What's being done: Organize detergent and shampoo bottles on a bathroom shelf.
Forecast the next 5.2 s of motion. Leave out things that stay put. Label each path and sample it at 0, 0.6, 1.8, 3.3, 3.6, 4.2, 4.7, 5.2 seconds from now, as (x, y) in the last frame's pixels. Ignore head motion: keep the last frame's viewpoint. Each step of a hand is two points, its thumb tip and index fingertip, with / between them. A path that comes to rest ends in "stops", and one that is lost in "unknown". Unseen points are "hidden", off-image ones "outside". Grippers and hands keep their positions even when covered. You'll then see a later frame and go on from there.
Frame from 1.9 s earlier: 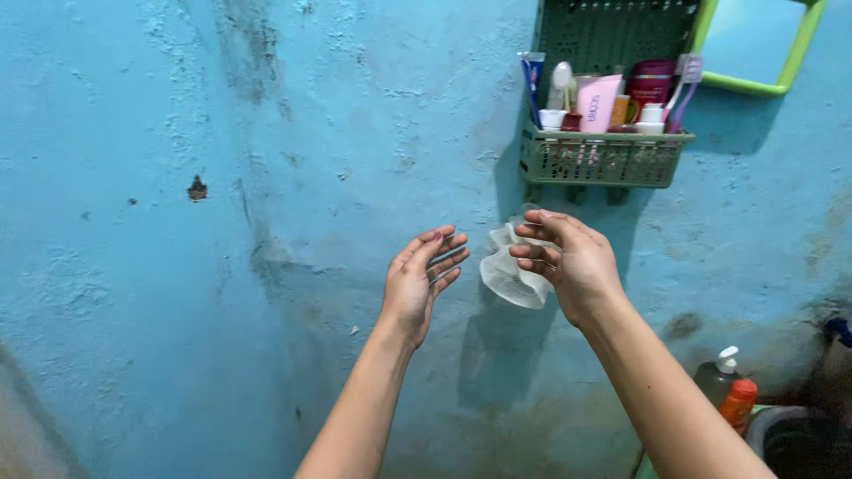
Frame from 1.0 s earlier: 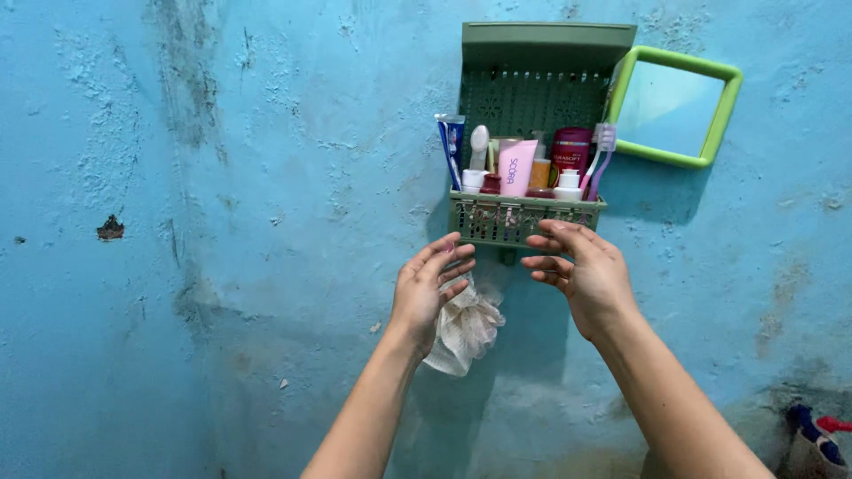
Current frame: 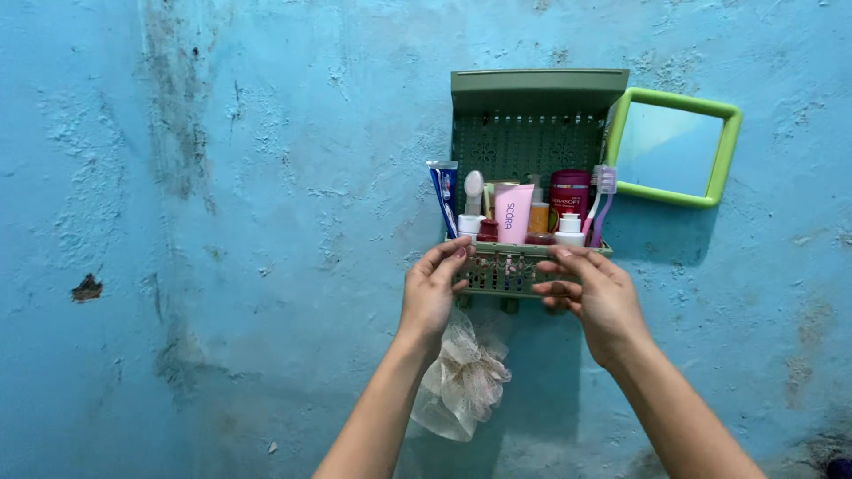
magenta Serasoft shampoo bottle: (568, 198) (568, 198) (562, 197) (572, 146) (560, 138) (528, 181) (520, 217) (498, 221)
left hand: (458, 252)/(470, 240) (452, 257)/(455, 243) (532, 268)/(534, 240) (533, 270)/(530, 239) (535, 260)/(517, 226) (533, 237)/(520, 218) (534, 240)/(533, 232) (482, 225)/(514, 230)
right hand: (566, 252)/(553, 249) (576, 248)/(569, 248) (559, 191)/(578, 172) (566, 110)/(605, 78) (559, 97)/(603, 61) (543, 116)/(573, 75) (526, 152)/(550, 117) (549, 169)/(553, 158)

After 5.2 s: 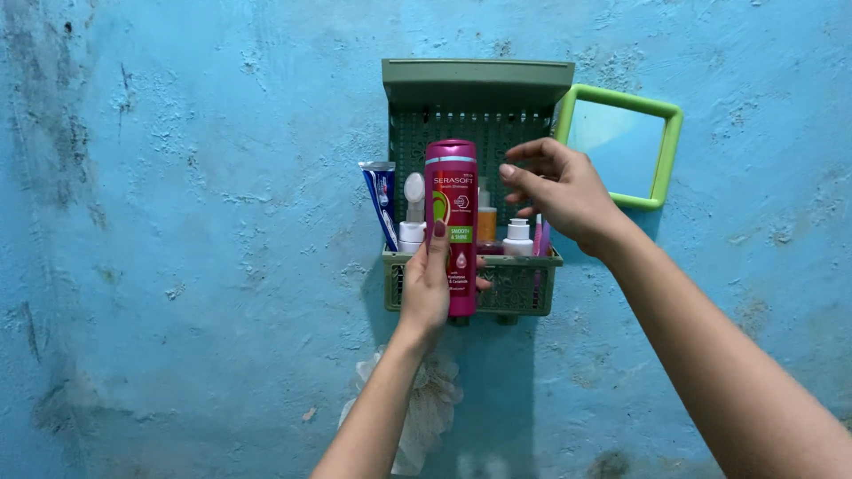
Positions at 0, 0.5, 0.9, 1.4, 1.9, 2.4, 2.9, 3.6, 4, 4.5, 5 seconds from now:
magenta Serasoft shampoo bottle: (453, 226) (452, 225) (452, 225) (452, 227) (454, 228) (453, 228) (454, 228) (451, 228) (451, 229) (472, 242) (458, 247)
orange pump bottle: (487, 225) (487, 225) (487, 225) (484, 226) (489, 221) (495, 194) (499, 178) (516, 153) (517, 215) (520, 249) (507, 254)
left hand: (436, 231)/(470, 236) (434, 227)/(469, 237) (433, 227)/(467, 235) (430, 226)/(466, 236) (431, 226)/(468, 234) (431, 227)/(467, 235) (433, 229)/(467, 236) (433, 229)/(468, 238) (447, 233)/(469, 238) (514, 267)/(489, 240) (503, 269)/(487, 249)
right hand: (506, 169)/(508, 158) (496, 208)/(503, 186) (480, 219)/(504, 158) (483, 212)/(500, 165) (483, 206)/(513, 167) (497, 161)/(528, 119) (503, 140)/(539, 92) (529, 108)/(579, 47) (519, 157)/(554, 117) (523, 193)/(556, 169) (504, 226)/(509, 218)

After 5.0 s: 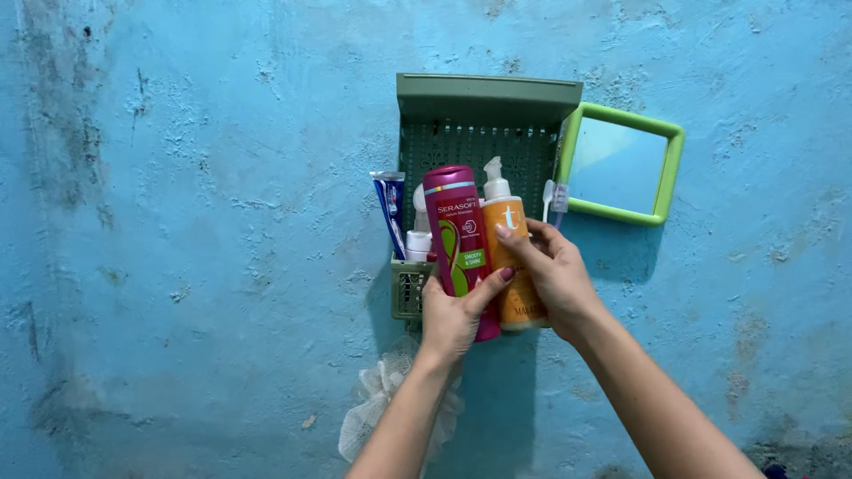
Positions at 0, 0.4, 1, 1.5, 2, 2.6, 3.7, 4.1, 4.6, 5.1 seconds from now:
magenta Serasoft shampoo bottle: (461, 250) (460, 252) (466, 254) (476, 285) (463, 312) (429, 348) outside outside outside outside
orange pump bottle: (511, 257) (513, 259) (530, 262) (535, 292) (525, 319) (496, 351) outside outside outside outside
left hand: (505, 273)/(489, 253) (495, 267)/(482, 252) (483, 262)/(486, 258) (489, 291)/(492, 289) (462, 314)/(475, 313) (416, 346)/(444, 345) outside outside outside outside
right hand: (507, 230)/(511, 223) (505, 238)/(495, 241) (528, 241)/(514, 246) (533, 270)/(520, 270) (525, 299)/(509, 296) (496, 330)/(478, 325) (332, 471)/(325, 451) outside outside outside

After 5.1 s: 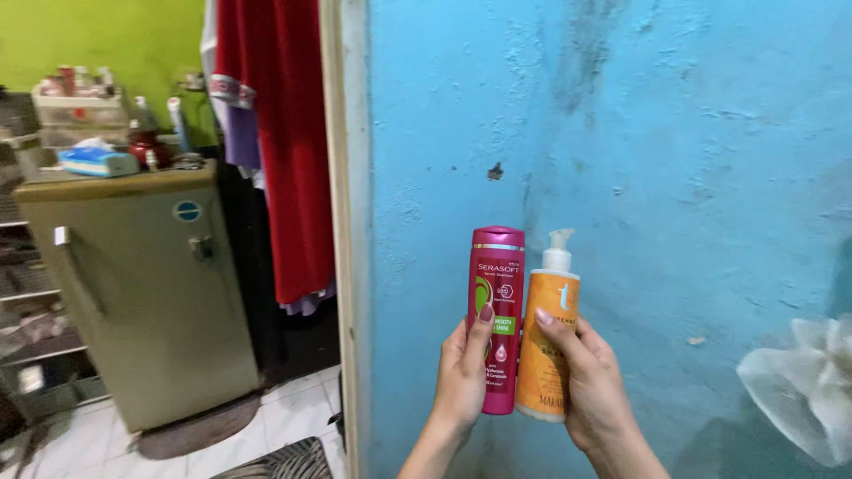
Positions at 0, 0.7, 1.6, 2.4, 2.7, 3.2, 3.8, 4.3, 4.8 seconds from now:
magenta Serasoft shampoo bottle: (497, 319) (408, 317) (272, 350) (191, 364) (198, 341) (200, 307) (185, 306) (127, 309) (117, 305)
orange pump bottle: (549, 337) (457, 327) (325, 356) (242, 366) (246, 341) (239, 301) (221, 296) (165, 301) (149, 297)
left hand: (484, 310)/(509, 313) (394, 310)/(422, 310) (243, 347)/(290, 336) (159, 361)/(214, 348) (172, 337)/(215, 327) (177, 305)/(213, 299) (164, 306)/(193, 300) (103, 304)/(140, 300) (96, 303)/(126, 302)
right hand: (548, 316)/(534, 309) (455, 308)/(445, 302) (320, 334)/(315, 335) (234, 346)/(233, 343) (237, 320)/(233, 321) (230, 284)/(225, 289) (212, 281)/(204, 285) (152, 281)/(153, 290) (139, 283)/(138, 286)

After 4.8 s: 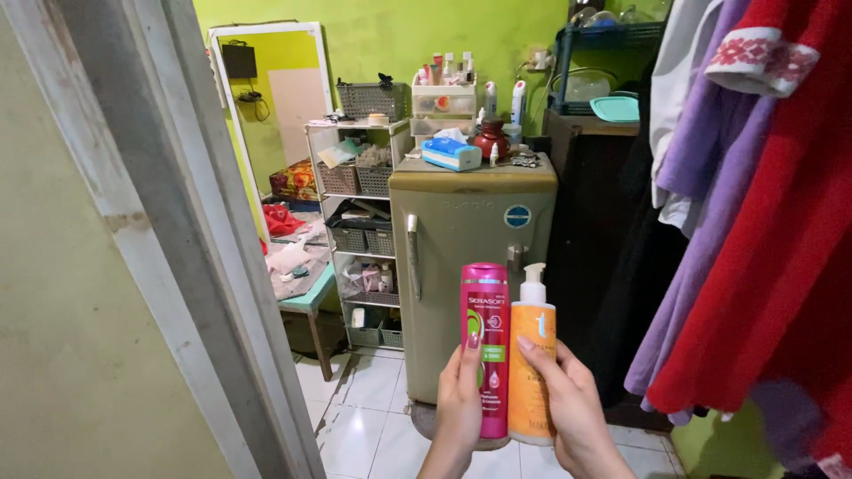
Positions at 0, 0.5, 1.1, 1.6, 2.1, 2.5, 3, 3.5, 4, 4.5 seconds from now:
magenta Serasoft shampoo bottle: (486, 350) (502, 334) (501, 329) (498, 347) (498, 369) (499, 400) (501, 429) (506, 476) outside outside
orange pump bottle: (532, 365) (547, 345) (544, 338) (535, 358) (528, 381) (528, 408) (530, 439) outside outside outside
left hand: (470, 344)/(492, 346) (486, 328)/(508, 326) (488, 323)/(507, 323) (484, 343)/(504, 343) (485, 364)/(502, 362) (492, 396)/(502, 391) (496, 429)/(505, 427) (503, 476)/(509, 469) outside outside
right hand: (529, 343)/(517, 336) (543, 325)/(528, 320) (539, 320)/(526, 319) (534, 341)/(522, 340) (524, 364)/(515, 361) (523, 392)/(515, 391) (525, 425)/(517, 423) (529, 473)/(519, 466) outside/(517, 478) outside

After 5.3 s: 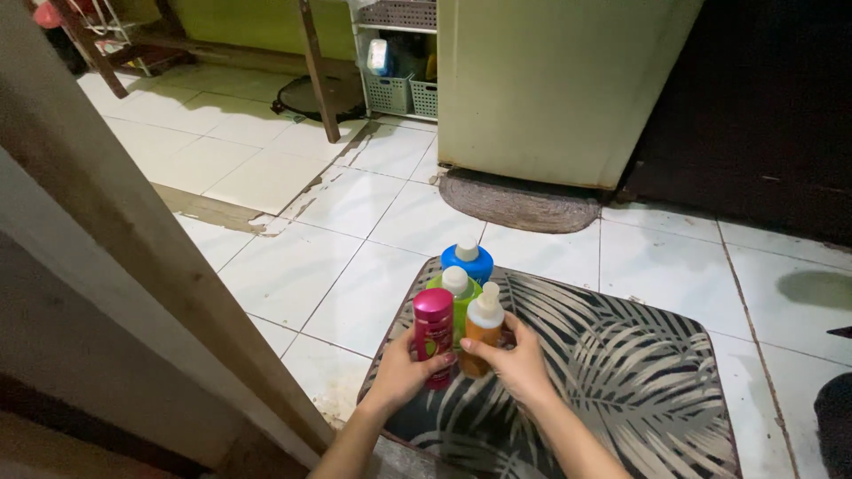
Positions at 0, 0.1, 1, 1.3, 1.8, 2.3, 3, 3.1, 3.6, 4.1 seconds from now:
magenta Serasoft shampoo bottle: (434, 337) (427, 340) (422, 343) (425, 345) (429, 345) (425, 346) (428, 350) (426, 349) (411, 351) (416, 374)
orange pump bottle: (481, 337) (472, 341) (466, 345) (466, 344) (470, 345) (468, 349) (470, 365) (467, 364) (457, 376) (457, 376)
left hand: (451, 357)/(443, 329) (442, 360)/(435, 336) (434, 368)/(423, 343) (435, 369)/(426, 343) (440, 368)/(431, 343) (436, 369)/(404, 335) (436, 375)/(401, 345) (435, 372)/(399, 344) (422, 376)/(383, 348) (401, 363)/(362, 337)
right hand: (465, 342)/(482, 317) (459, 347)/(479, 319) (457, 370)/(472, 339) (456, 369)/(472, 340) (459, 372)/(474, 342) (458, 372)/(475, 342) (469, 380)/(487, 350) (470, 381)/(492, 349) (481, 381)/(504, 355) (527, 329)/(548, 307)

